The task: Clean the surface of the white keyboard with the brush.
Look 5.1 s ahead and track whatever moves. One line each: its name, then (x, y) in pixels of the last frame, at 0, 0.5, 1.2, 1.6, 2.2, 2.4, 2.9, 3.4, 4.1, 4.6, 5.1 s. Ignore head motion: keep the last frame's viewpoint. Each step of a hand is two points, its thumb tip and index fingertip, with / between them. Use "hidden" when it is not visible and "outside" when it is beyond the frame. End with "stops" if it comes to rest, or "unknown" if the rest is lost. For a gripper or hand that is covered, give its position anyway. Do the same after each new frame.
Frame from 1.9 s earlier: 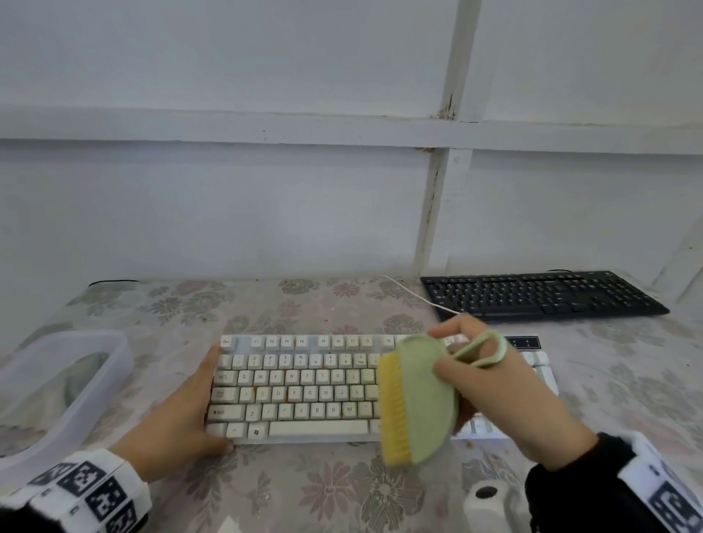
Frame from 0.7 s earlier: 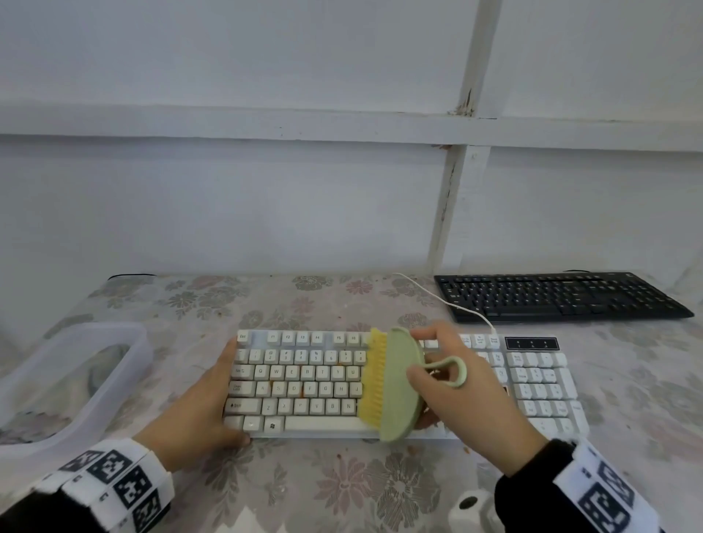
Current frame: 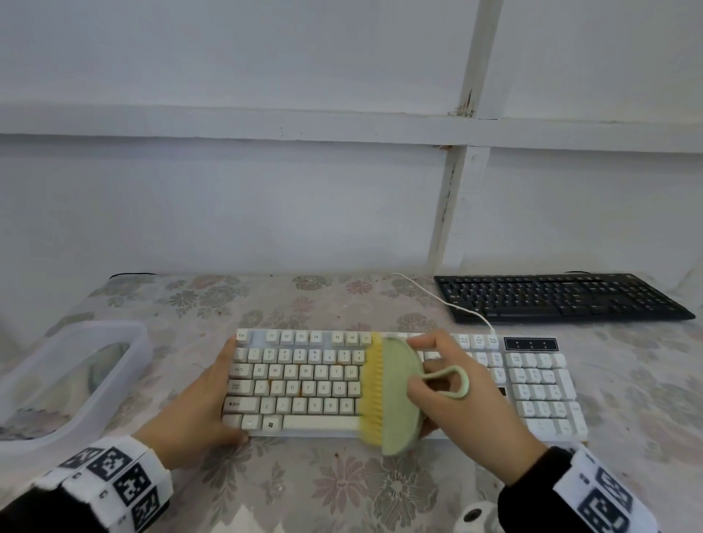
green hand brush with yellow bristles: (394, 393) (384, 343) (375, 378) (361, 433) (360, 398) (368, 428) (342, 376) (351, 347) (339, 363) (331, 346) (316, 405)
right hand: (409, 381)/(397, 358) (395, 326)/(390, 302) (387, 351)/(373, 325) (364, 402)/(352, 383) (368, 378)/(355, 357) (375, 385)/(355, 366) (349, 354)/(340, 334) (359, 326)/(351, 302) (348, 339)/(339, 317) (342, 323)/(334, 298) (327, 366)/(310, 344)

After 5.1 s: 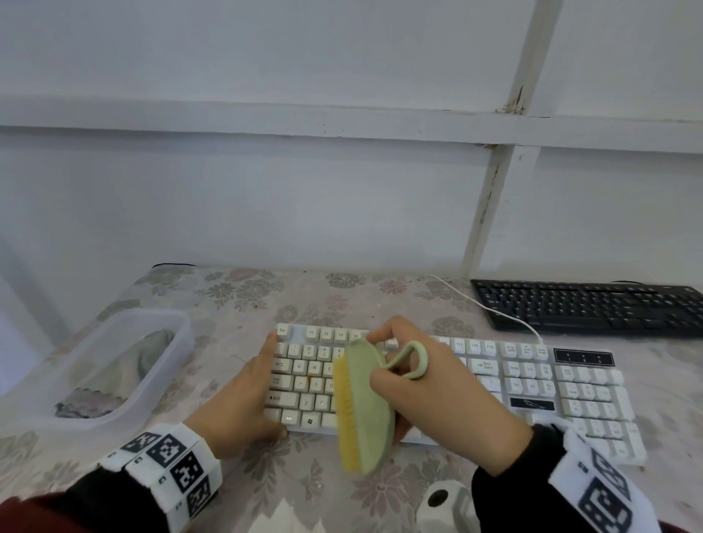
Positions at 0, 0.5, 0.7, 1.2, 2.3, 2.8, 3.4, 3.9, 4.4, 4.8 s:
green hand brush with yellow bristles: (365, 407) (363, 428) (373, 375) (359, 451) (339, 389) (344, 354) (332, 355) (321, 429) (317, 393) (324, 356)
right hand: (375, 368)/(359, 345) (368, 393)/(355, 371) (384, 349)/(372, 327) (360, 404)/(345, 383) (344, 369)/(340, 349) (344, 335)/(350, 308) (336, 329)/(340, 304) (326, 396)/(318, 372) (323, 376)/(321, 353) (333, 336)/(329, 312)

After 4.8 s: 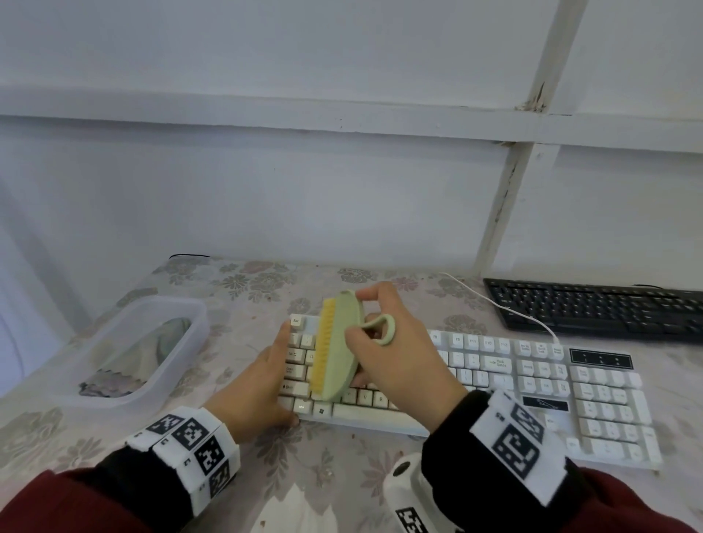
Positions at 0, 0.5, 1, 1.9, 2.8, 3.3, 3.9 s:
green hand brush with yellow bristles: (338, 346) (338, 348) (315, 390) (311, 374) (326, 336) (307, 324) (317, 320)
right hand: (347, 326)/(344, 303) (350, 323)/(346, 302) (317, 361)/(315, 343) (317, 349)/(314, 328) (315, 334)/(302, 327) (296, 309)/(287, 310) (310, 299)/(309, 291)

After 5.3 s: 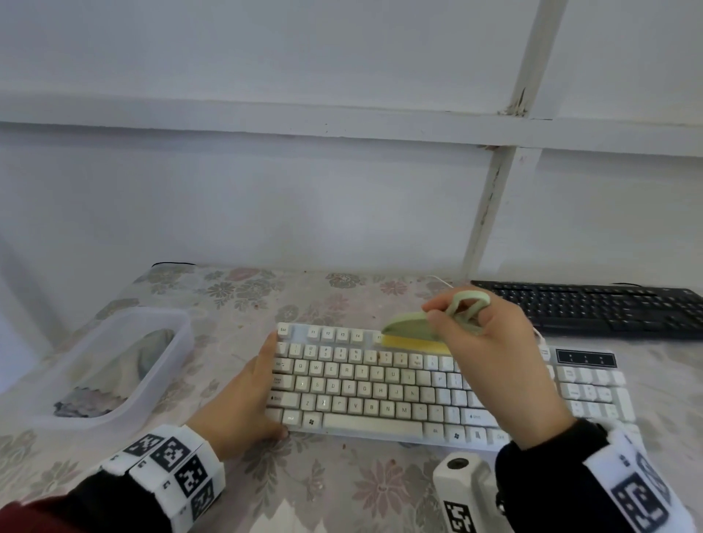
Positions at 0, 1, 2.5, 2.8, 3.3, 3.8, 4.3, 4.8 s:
green hand brush with yellow bristles: (429, 330) (486, 331) (552, 345) (577, 346) (621, 352) (382, 322) (335, 344) (364, 350)
left hand: (293, 425)/(283, 321) (294, 425)/(289, 324) (295, 427)/(293, 324) (300, 422)/(305, 331) (298, 426)/(299, 324) (294, 428)/(302, 328) (290, 425)/(300, 346) (293, 426)/(302, 343)
right hand: (430, 309)/(424, 315) (498, 316)/(493, 314) (565, 330)/(562, 335) (594, 331)/(593, 336) (649, 340)/(647, 335) (383, 308)/(380, 318) (338, 327)/(337, 344) (371, 336)/(373, 354)

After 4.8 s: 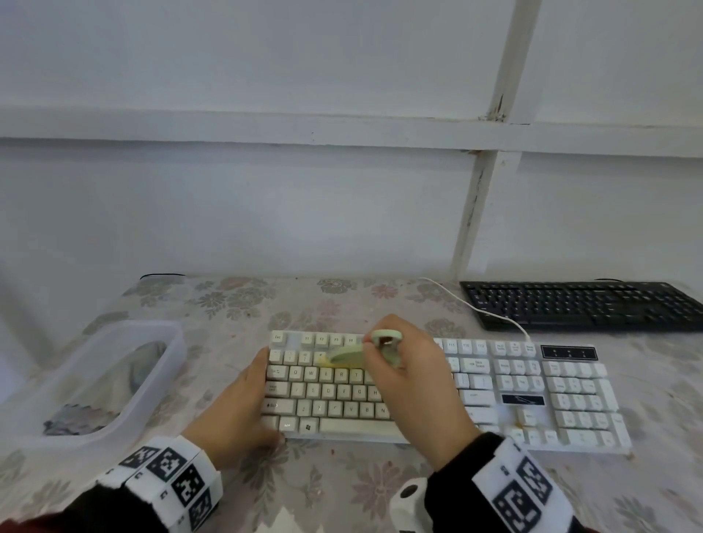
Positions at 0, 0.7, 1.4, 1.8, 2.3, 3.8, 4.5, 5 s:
green hand brush with yellow bristles: (357, 354) (401, 334) (385, 345) (382, 347) (378, 348) (498, 364) (542, 362) (593, 368)
right hand: (364, 340)/(366, 358) (414, 317)/(412, 328) (396, 327)/(397, 341) (396, 332)/(396, 347) (388, 336)/(390, 352) (509, 352)/(512, 361) (562, 352)/(561, 361) (613, 353)/(616, 356)

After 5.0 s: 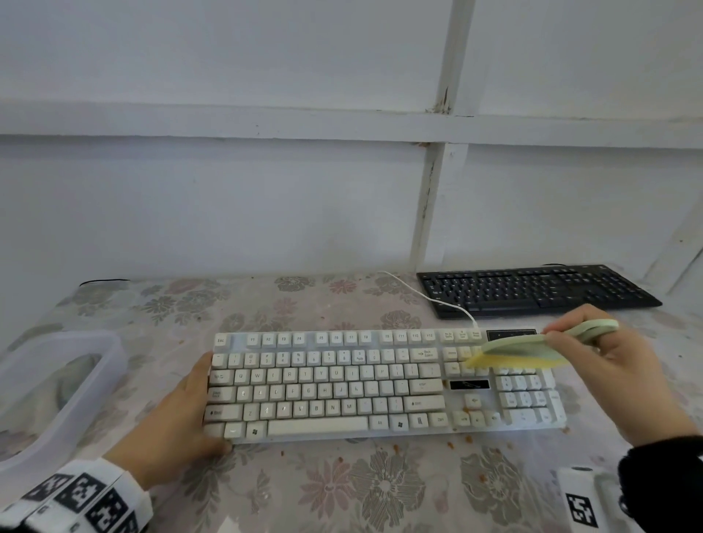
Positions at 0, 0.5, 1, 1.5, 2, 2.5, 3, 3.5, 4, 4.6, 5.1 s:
green hand brush with yellow bristles: (526, 349) (559, 343) (231, 371) (261, 372) (256, 372) (289, 369) (336, 372) (342, 370) (371, 365) (427, 366) (467, 357)
right hand: (544, 334)/(545, 338) (577, 330)/(573, 327) (226, 358)/(231, 366) (266, 357)/(269, 378) (254, 352)/(258, 362) (289, 352)/(293, 371) (342, 359)/(340, 377) (346, 357)/(346, 369) (383, 353)/(379, 362) (441, 355)/(440, 359) (480, 342)/(482, 348)

